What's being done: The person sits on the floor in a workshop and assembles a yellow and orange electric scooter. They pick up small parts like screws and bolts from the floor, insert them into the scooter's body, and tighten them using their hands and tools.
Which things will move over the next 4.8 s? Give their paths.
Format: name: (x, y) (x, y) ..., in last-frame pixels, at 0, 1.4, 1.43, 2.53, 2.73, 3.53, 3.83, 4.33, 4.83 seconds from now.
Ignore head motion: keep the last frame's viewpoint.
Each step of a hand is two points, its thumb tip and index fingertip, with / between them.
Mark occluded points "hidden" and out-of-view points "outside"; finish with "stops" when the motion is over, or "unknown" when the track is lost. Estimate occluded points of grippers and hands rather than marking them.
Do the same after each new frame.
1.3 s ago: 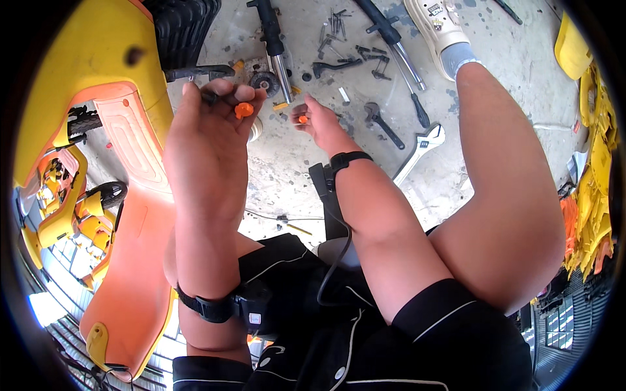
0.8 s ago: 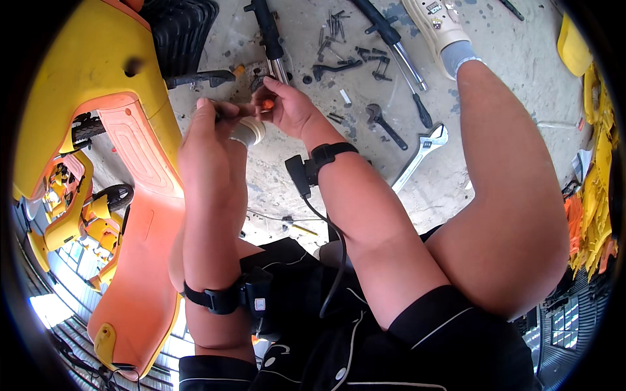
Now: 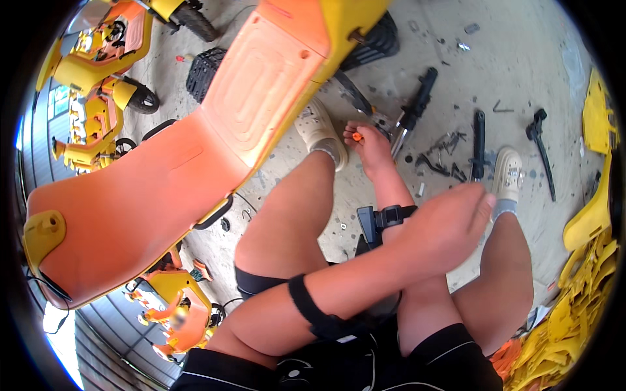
dark metal bolt: hidden hidden hidden (468, 196) (444, 183) (446, 182) (444, 172) (438, 162) (436, 161)
left hand: (489, 200)/(473, 210) (543, 205)/(527, 212) (546, 216)/(532, 217) (470, 203)/(471, 190) (450, 189)/(448, 173) (446, 187)/(443, 174) (444, 178)/(440, 165) (439, 167)/(433, 154) (437, 167)/(434, 155)
right hand: (363, 127)/(353, 124) (415, 162)/(420, 146) (423, 176)/(427, 160) (424, 194)/(422, 195) (427, 191)/(426, 192) (447, 156)/(448, 156) (450, 149)/(452, 150) (447, 141)/(451, 149) (444, 145)/(448, 151)

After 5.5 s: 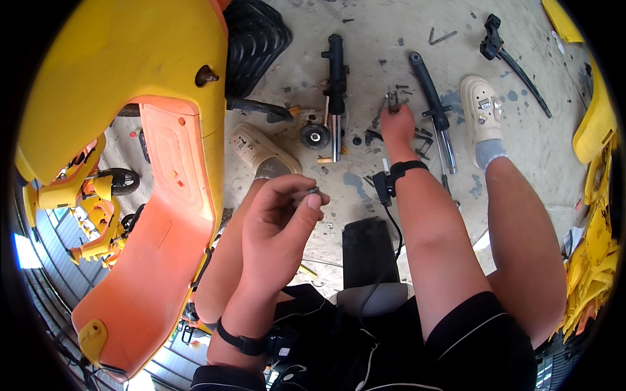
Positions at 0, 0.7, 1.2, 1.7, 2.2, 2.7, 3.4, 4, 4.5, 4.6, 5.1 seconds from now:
dark metal bolt: (314, 191) (177, 210) (198, 311) (255, 303) (292, 270) (204, 156) (250, 167) (296, 178) (311, 169) (312, 165) (308, 149)
thin metal tool bit: hidden (243, 176) (243, 367) (277, 366) (325, 325) (438, 88) (395, 129) hidden hidden hidden hidden
left hand: (315, 200)/(311, 182) (180, 239)/(178, 183) (211, 320)/(183, 298) (260, 301)/(247, 303) (289, 276)/(294, 261) (203, 182)/(212, 131) (246, 184)/(247, 156) (299, 192)/(299, 163) (313, 179)/(315, 154) (316, 176)/(315, 151) (309, 159)/(310, 132)
right hand: (384, 107)/(393, 108) (254, 179)/(232, 177) (295, 377)/outside (355, 379)/outside (371, 343)/(395, 337) (460, 96)/(466, 94) (397, 121)/(397, 122) (385, 131)/(389, 133) (378, 137)/(381, 141) (369, 141)/(373, 145) (356, 151)/(361, 152)

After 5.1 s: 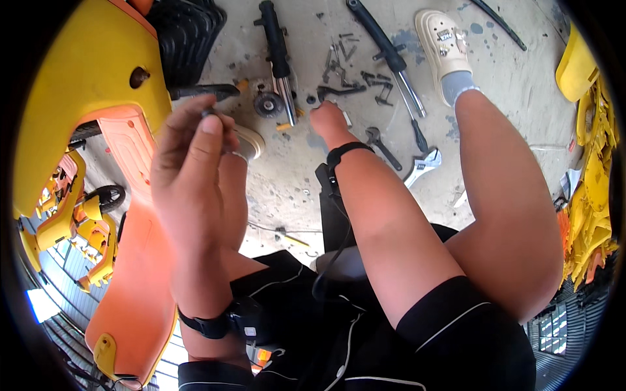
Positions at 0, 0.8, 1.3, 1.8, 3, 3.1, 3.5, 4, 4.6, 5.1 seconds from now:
dark metal bolt: (208, 113) (247, 156) (231, 173) (231, 182) (231, 185) (229, 185) (240, 181) (255, 172) (263, 168) (149, 156)
short steel driver bit: (383, 102) (383, 102) (383, 102) (383, 102) (383, 102) (383, 102) (383, 102) (383, 102) (383, 108) (266, 84)
left hand: (208, 122)/(211, 96) (249, 167)/(249, 141) (235, 181)/(232, 160) (235, 190)/(231, 169) (235, 192)/(232, 173) (234, 193)/(231, 173) (244, 187)/(241, 168) (259, 180)/(255, 160) (268, 178)/(264, 156) (145, 175)/(155, 132)
right hand: (315, 110)/(322, 111) (343, 152)/(349, 152) (339, 134)/(339, 131) (336, 136)/(336, 134) (335, 144)/(336, 142) (335, 144)/(335, 141) (336, 81)/(348, 76) (381, 106)/(390, 101) (379, 107)/(386, 108) (291, 75)/(294, 70)

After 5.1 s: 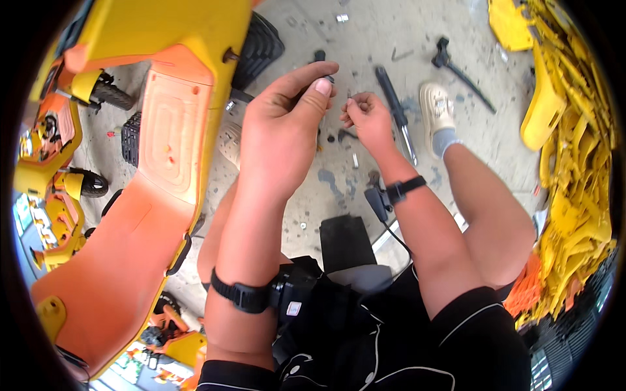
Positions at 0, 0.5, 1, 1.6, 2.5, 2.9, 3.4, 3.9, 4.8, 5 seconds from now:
dark metal bolt: (328, 79) (390, 59) (368, 72) (361, 62) (359, 57) (364, 63) (342, 66) hidden hidden hidden
short steel driver bit: (350, 99) (470, 121) (371, 75) (397, 35) (422, 15) (450, 37) hidden hidden hidden hidden
left hand: (330, 84)/(331, 72) (378, 60)/(390, 42) (354, 69)/(374, 53) (347, 62)/(357, 46) (346, 51)/(368, 49) (351, 52)/(376, 57) (329, 54)/(350, 62) (292, 54)/(306, 45) (218, 101)/(229, 99) (235, 78)/(252, 79)
right hand: (353, 104)/(353, 103) (441, 96)/(427, 75) (415, 84)/(409, 65) (413, 85)/(411, 63) (398, 72)/(414, 62) (398, 68)/(426, 80) (380, 62)/(405, 91) (334, 61)/(337, 68) (314, 4)/outside outside

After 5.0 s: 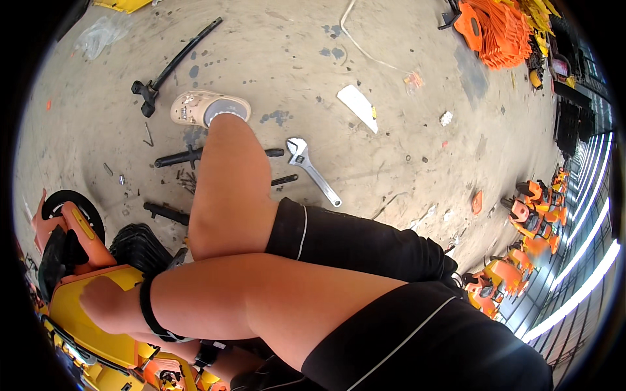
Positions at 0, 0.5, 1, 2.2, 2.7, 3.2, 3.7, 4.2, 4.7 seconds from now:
left hand: (144, 331)/(146, 320) (164, 290)/(171, 280) (183, 256)/(191, 253) (212, 250)/(208, 251) (175, 261)/(186, 249) (188, 262)/(186, 256) (198, 284)/(192, 277) (201, 288)/(196, 284) (215, 279)/(210, 275)
right hand: (98, 306)/(96, 301) (151, 15)/(129, 37) (502, 30)/(504, 33) (348, 93)/(350, 93) (325, 10)/(328, 13) (180, 265)/(178, 254) (200, 204)/(197, 194) unknown

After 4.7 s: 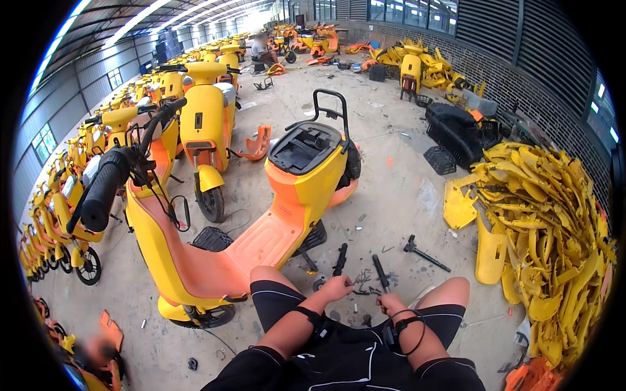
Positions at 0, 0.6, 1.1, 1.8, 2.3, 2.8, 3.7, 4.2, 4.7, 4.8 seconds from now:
left hand: (352, 288)/(348, 286) (361, 291)/(358, 288) (342, 290)/(340, 287) (299, 291)/(296, 291) (328, 270)/(325, 269) (378, 264)/(376, 263) (335, 276)/(332, 275) (316, 280)/(315, 277) stops
right hand: (376, 297)/(376, 300) (356, 295)/(354, 296) (341, 305)/(341, 307) (297, 308)/(294, 305) (328, 298)/(328, 298) (367, 293)/(366, 292) (316, 291)/(316, 292) (307, 295)/(306, 293) (299, 304)/(297, 299) (301, 304)/(299, 299)

